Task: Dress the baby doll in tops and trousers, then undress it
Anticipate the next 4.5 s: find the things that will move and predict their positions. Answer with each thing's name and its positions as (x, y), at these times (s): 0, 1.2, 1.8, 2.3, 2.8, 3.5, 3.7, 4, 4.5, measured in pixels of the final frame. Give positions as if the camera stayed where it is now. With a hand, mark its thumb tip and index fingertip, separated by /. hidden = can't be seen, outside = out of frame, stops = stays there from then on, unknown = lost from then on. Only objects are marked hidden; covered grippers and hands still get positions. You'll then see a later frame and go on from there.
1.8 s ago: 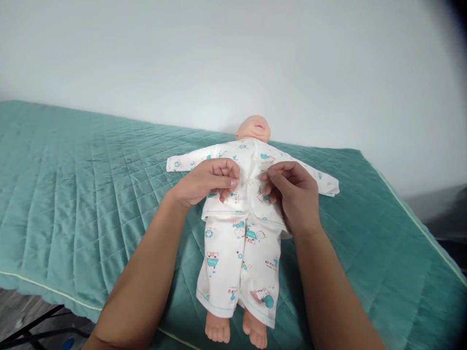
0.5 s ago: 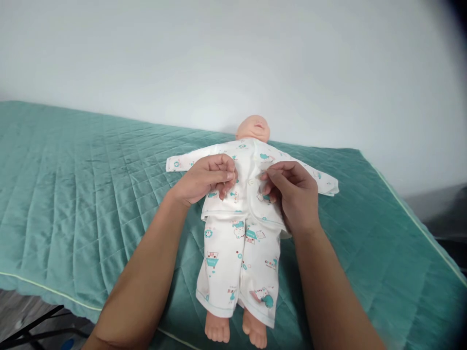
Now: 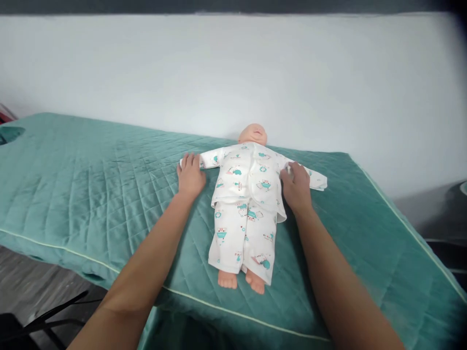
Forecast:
left hand: (199, 170)/(199, 155) (182, 168)/(179, 156) (208, 209)/(215, 205) (204, 206)/(210, 202) (203, 203)/(210, 201) (211, 207)/(213, 201) (214, 206)/(212, 204) (211, 202)/(211, 207) (211, 211)/(209, 216)
right hand: (283, 171)/(285, 162) (293, 206)/(307, 193) (278, 230)/(274, 219) (258, 209)/(251, 198) (254, 199)/(247, 197) (250, 203)/(242, 193) (248, 199)/(242, 191) (253, 200)/(244, 197) (255, 236)/(246, 227)

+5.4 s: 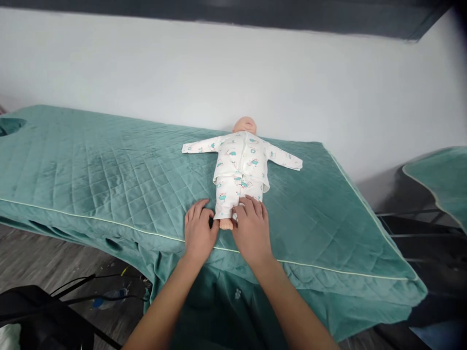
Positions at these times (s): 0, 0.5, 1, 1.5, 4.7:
left hand: (215, 217)/(214, 218) (213, 227)/(212, 227) (239, 224)/(242, 216) (239, 223)/(241, 223) (200, 347)/(205, 330)
right hand: (235, 215)/(231, 213) (243, 231)/(238, 224) (254, 229)/(254, 223) (260, 229)/(260, 231) (313, 201)/(328, 191)

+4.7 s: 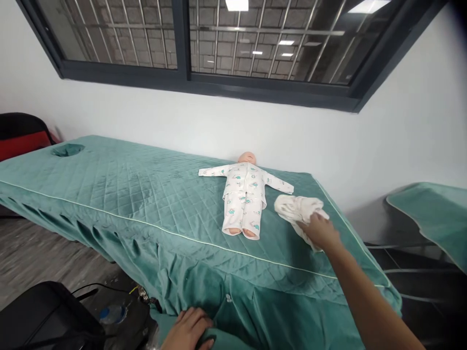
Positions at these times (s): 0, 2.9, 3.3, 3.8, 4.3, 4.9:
left hand: (207, 342)/(212, 326) outside (181, 298)/(186, 293) (193, 298)/(194, 305) (227, 329)/(232, 323) (230, 328)/(235, 310)
right hand: (299, 217)/(311, 211) (228, 318)/(225, 326) (222, 338)/(217, 338) (225, 330)/(221, 341) (221, 326)/(226, 331) (239, 303)/(236, 321)

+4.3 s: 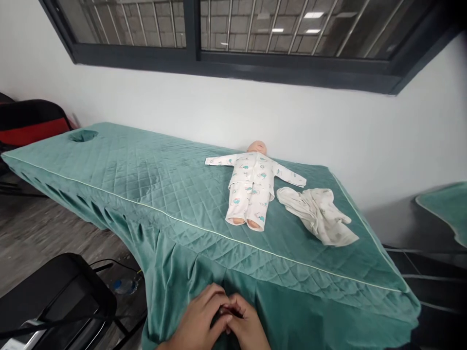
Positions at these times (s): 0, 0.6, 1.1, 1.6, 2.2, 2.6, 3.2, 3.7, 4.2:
left hand: (225, 313)/(230, 307) (228, 312)/(235, 296) (229, 311)/(234, 299) (223, 266)/(229, 256) (256, 153)/(259, 151) stops
right hand: (219, 309)/(224, 314) (239, 290)/(235, 306) (282, 229)/(291, 247) (291, 222)/(291, 221) (263, 155)/(264, 151) (261, 157)/(261, 154) stops

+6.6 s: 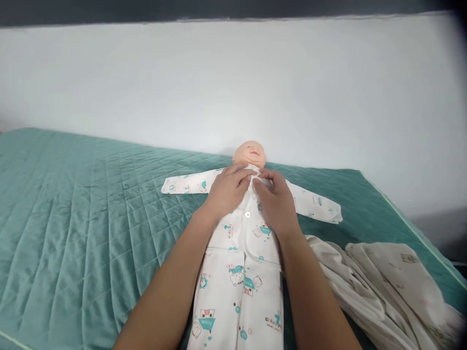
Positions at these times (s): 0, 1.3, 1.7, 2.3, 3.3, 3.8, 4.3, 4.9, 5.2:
white printed baby top: (246, 209) (246, 212) (246, 212) (247, 211) (246, 211) (246, 210) (282, 208) (281, 201) (289, 199)
left hand: (248, 176)/(259, 175) (250, 190)/(253, 189) (251, 192)/(254, 191) (247, 205)/(246, 209) (246, 215)/(246, 218) (250, 218)/(247, 215) (214, 171)/(213, 178) (198, 175)/(194, 180) (183, 181)/(186, 172)
right hand: (257, 180)/(260, 178) (259, 199)/(251, 193) (260, 199)/(259, 192) (263, 202)/(256, 210) (252, 210)/(245, 216) (244, 212)/(249, 216) (293, 191)/(289, 200) (285, 195)/(291, 197) (299, 192)/(304, 192)

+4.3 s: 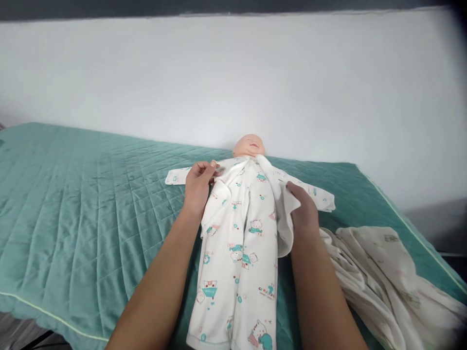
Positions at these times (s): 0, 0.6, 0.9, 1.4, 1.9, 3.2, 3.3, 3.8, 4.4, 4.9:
baby doll: (243, 216) (243, 216) (243, 216) (243, 216) (243, 216) (243, 216) (240, 211) (247, 213) (259, 211) (252, 216)
white printed baby top: (279, 194) (279, 190) (286, 188) (281, 180) (281, 180) (207, 202) (206, 202) (208, 203) (218, 197) (213, 205)
white printed baby trousers: (237, 262) (237, 262) (237, 262) (237, 262) (237, 262) (237, 262) (237, 262) (244, 255) (251, 256) (245, 258)
left hand: (216, 160)/(215, 168) (201, 166)/(197, 171) (187, 171)/(189, 163) (212, 169)/(217, 161) (202, 166)/(211, 157) (205, 170)/(213, 161) (204, 169)/(213, 161) (201, 164)/(209, 160) (196, 172)/(204, 170) (215, 173)/(214, 162)
right hand: (290, 180)/(286, 188) (283, 184)/(288, 186) (296, 182)/(301, 182) (281, 186)/(286, 175) (290, 187)/(293, 171) (228, 170)/(222, 159) (222, 169)/(217, 160) (215, 172)/(212, 169) (237, 157)/(230, 153) (223, 164)/(218, 157)

